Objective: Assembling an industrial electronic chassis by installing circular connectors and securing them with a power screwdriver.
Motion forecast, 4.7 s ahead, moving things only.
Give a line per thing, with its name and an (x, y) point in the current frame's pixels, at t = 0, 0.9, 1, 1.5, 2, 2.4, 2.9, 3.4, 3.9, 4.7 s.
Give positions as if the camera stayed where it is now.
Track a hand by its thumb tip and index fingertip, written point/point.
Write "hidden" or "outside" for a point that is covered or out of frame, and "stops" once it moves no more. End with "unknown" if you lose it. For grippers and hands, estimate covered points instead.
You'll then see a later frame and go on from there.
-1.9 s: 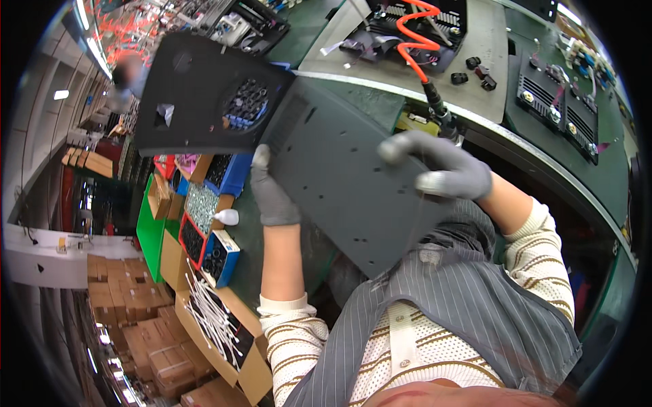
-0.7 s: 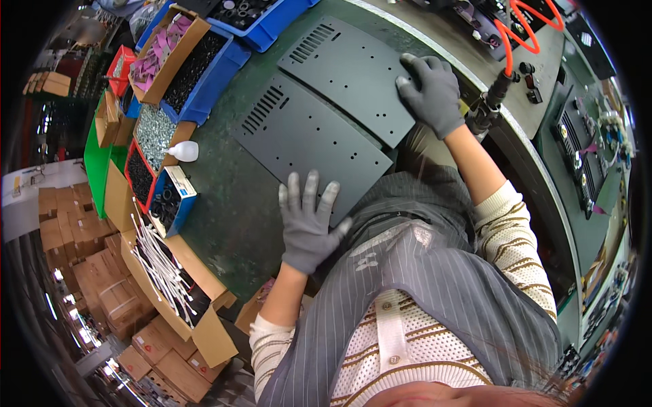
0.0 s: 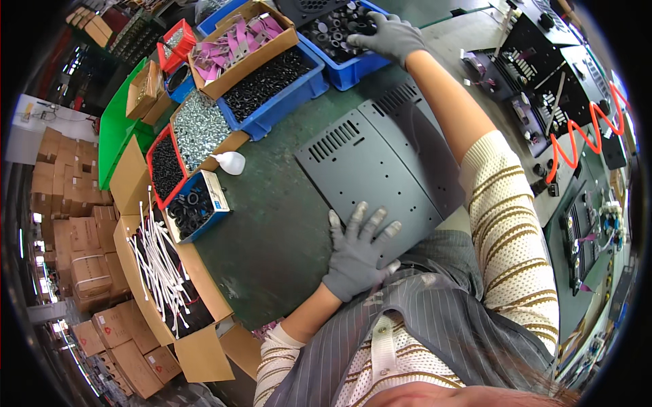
round black rubber foot: hidden hidden hidden hidden hidden hidden (390, 170) (385, 178) (386, 183) (388, 194)
left hand: (400, 263)/(398, 224) (417, 256)/(416, 213) (417, 256)/(415, 213) (419, 252)/(419, 212) (415, 251)/(416, 210) (411, 257)/(410, 213) (395, 195)/(370, 134) (392, 182)/(390, 153) (388, 191)/(387, 176) (339, 164)/(332, 145)
right hand: (352, 40)/(376, 14) (369, 31)/(366, 15) (368, 29)/(363, 15) (377, 26)/(371, 17) (388, 6)/outside (381, 104)/(370, 88) (404, 182)/(396, 130) (419, 196)/(424, 137) (424, 91)/(421, 73) (353, 65)/(346, 55)

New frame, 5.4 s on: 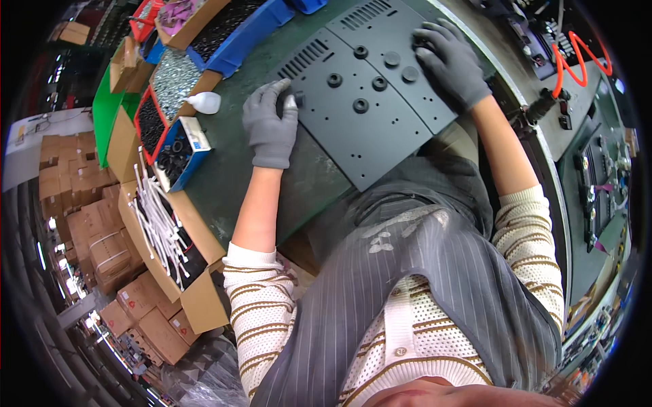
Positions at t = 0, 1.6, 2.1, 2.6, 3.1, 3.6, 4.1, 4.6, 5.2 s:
pneumatic screwdriver: (532, 114) (531, 125) (529, 121) (529, 124) (528, 127) (530, 127) (591, 181) (444, 150) (461, 177)
round black rubber foot: (298, 99) (294, 131) (294, 131) (294, 131) (290, 127) (327, 116) (345, 119) stops
handful of silver screws: hidden (167, 82) (150, 108) (242, 158) (269, 145) (302, 130) (296, 149) (348, 172) (362, 174)
left hand: (294, 98)/(289, 83) (158, 75)/(162, 70) (142, 99)/(145, 90) (238, 129)/(252, 124) (296, 134)/(282, 120) (326, 123)/(316, 104) (291, 124)/(307, 114) (342, 143)/(363, 134) (358, 145)/(383, 142)
right hand: (426, 52)/(422, 31) (519, 135)/(527, 113) (519, 134)/(526, 114) (516, 135)/(522, 118) (514, 133)/(520, 120) (512, 131)/(521, 119) (599, 172)/(612, 139) (501, 126)/(499, 21) (521, 159)/(537, 69)

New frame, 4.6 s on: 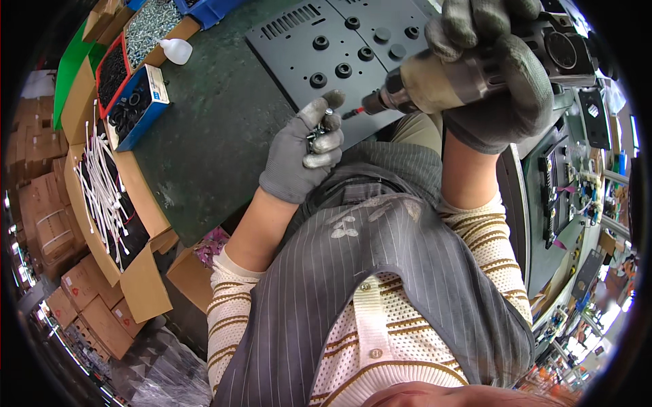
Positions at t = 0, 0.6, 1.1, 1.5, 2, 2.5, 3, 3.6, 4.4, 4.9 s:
pneumatic screwdriver: (479, 73) (496, 98) (489, 46) outside outside outside outside (479, 32) (501, 23) outside
round black rubber foot: (320, 43) (320, 43) (320, 43) (319, 45) (265, 39) stops
round black rubber foot: (351, 22) (351, 22) (351, 22) (351, 22) (351, 22) (351, 22) (351, 22) (351, 22) (351, 22) (304, 5)
handful of silver screws: (317, 133) (335, 135) (339, 139) hidden hidden hidden (218, 71) (311, 111) hidden hidden
left hand: (315, 101)/(339, 96) (334, 104)/(361, 105) (336, 92)/(364, 114) (321, 52)/(309, 36) (271, 44)/(264, 30) (275, 41)/(267, 36) (223, 49)/(233, 43) (313, 78)/(337, 69) (336, 25)/(342, 40) (310, 8)/outside
right hand: (524, 67)/outside (530, 109)/(550, 37) (523, 62)/outside outside outside outside outside (481, 64)/(493, 15) (531, 38)/(526, 4) outside

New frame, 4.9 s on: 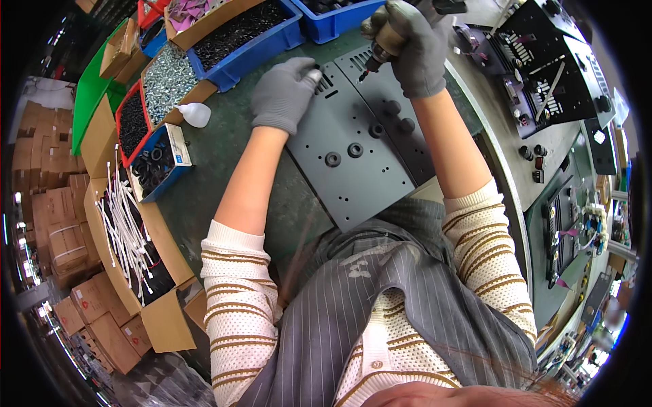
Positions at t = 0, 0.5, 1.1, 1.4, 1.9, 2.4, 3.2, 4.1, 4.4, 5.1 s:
pneumatic screwdriver: (402, 25) (332, 12) (345, 28) (454, 101) (507, 176) (516, 115) (362, 4) (397, 43) (510, 137) (525, 121)
round black rubber foot: (376, 130) (376, 130) (376, 130) (376, 130) (376, 130) (375, 128) (349, 66) stops
round black rubber foot: (314, 70) (334, 73) stops
handful of silver screws: hidden hidden (293, 141) (314, 166) (343, 183) hidden hidden (306, 146) (363, 170) hidden
left hand: (319, 74)/(310, 62) (337, 77)/(327, 69) (294, 112)/(309, 105) (312, 132)/(330, 124) (346, 150)/(368, 145) (375, 131)/(361, 111) (356, 70)/(344, 63) (307, 121)/(319, 108) (362, 134)/(385, 152) (384, 109)/(372, 96)
right hand: (400, 1)/outside (312, 16)/(318, 10) (328, 8)/outside (464, 85)/(444, 40) (488, 196)/(491, 132) (546, 119)/(546, 91) outside outside (529, 146)/(516, 91) (531, 114)/(528, 84)

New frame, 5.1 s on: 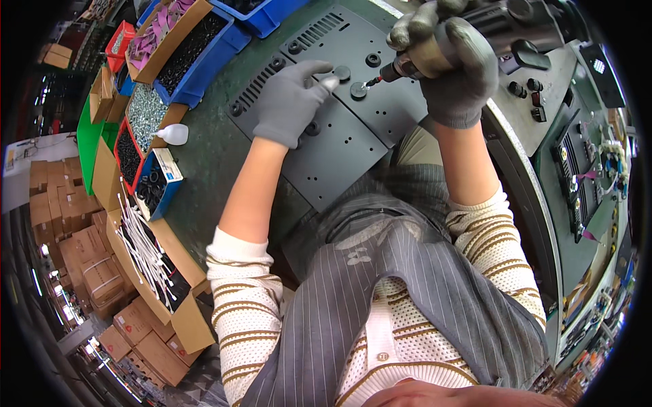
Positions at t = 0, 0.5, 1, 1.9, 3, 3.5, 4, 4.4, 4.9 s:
pneumatic screwdriver: (469, 41) (420, 4) outside outside (496, 151) (527, 130) (522, 76) (466, 57) (468, 26)
round black rubber foot: (341, 73) (335, 58) (342, 20) hidden hidden hidden (338, 13) stops
round black rubber foot: (373, 60) (373, 60) (373, 60) (373, 60) (373, 60) (373, 60) (422, 79) (436, 88) (438, 89)
handful of silver screws: hidden hidden hidden hidden (355, 180) hidden hidden hidden (368, 78)
left hand: (338, 81)/(327, 71) (339, 65)/(330, 56) (348, 23)/(339, 16) (316, 6)/(314, 3) (355, 139)/(371, 151) (382, 113)/(384, 100) (428, 87)/(420, 70) (435, 94)/(427, 80) (380, 56)/(387, 44)
right hand: (468, 28)/outside outside outside outside (500, 162)/(491, 89) (560, 141)/(542, 79) (540, 60)/(530, 35) (467, 32)/(468, 24) (439, 37)/(437, 21)

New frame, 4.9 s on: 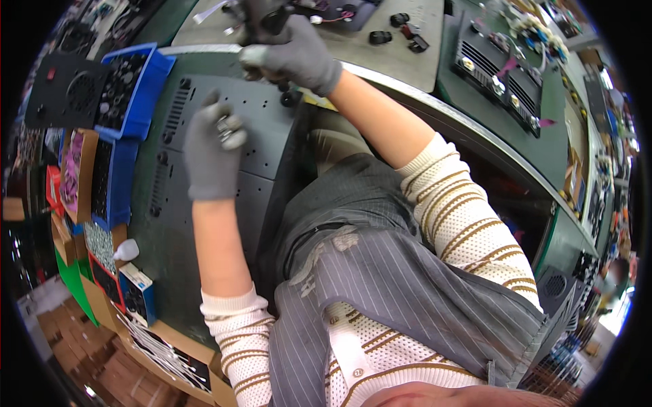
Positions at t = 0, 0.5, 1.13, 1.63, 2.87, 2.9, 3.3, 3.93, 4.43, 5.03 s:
pneumatic screwdriver: (267, 25) (269, 88) (268, 138) (333, 78) (234, 118) (230, 125) (229, 145) (219, 190) (247, 171) (250, 134)
round black rubber foot: (208, 201) (208, 201) (208, 201) (208, 201) (208, 201) (208, 201) (208, 201) (208, 201) (208, 201) (263, 184)
round black rubber foot: (220, 151) (220, 151) (220, 151) (219, 150) (271, 158) stops
handful of silver screws: (224, 132) (226, 195) (241, 215) hidden hidden hidden (237, 204) (238, 232) hidden hidden
left hand: (220, 109)/(225, 90) (208, 169)/(217, 149) (228, 187)/(238, 168) (232, 154)/(233, 143) (280, 159)/(265, 156) (280, 159)/(265, 155) (232, 178)/(233, 166) (220, 210)/(233, 196) (228, 214)/(254, 205) (271, 188)/(258, 176)
right hand: (243, 61)/(241, 44) (265, 42)/(248, 9) (280, 140)/(239, 73) (381, 52)/(335, 24) (223, 154)/(201, 111) (224, 160)/(199, 119) (219, 137)/(190, 94) (260, 193)/(190, 120) (250, 118)/(190, 95) (231, 148)/(223, 106)

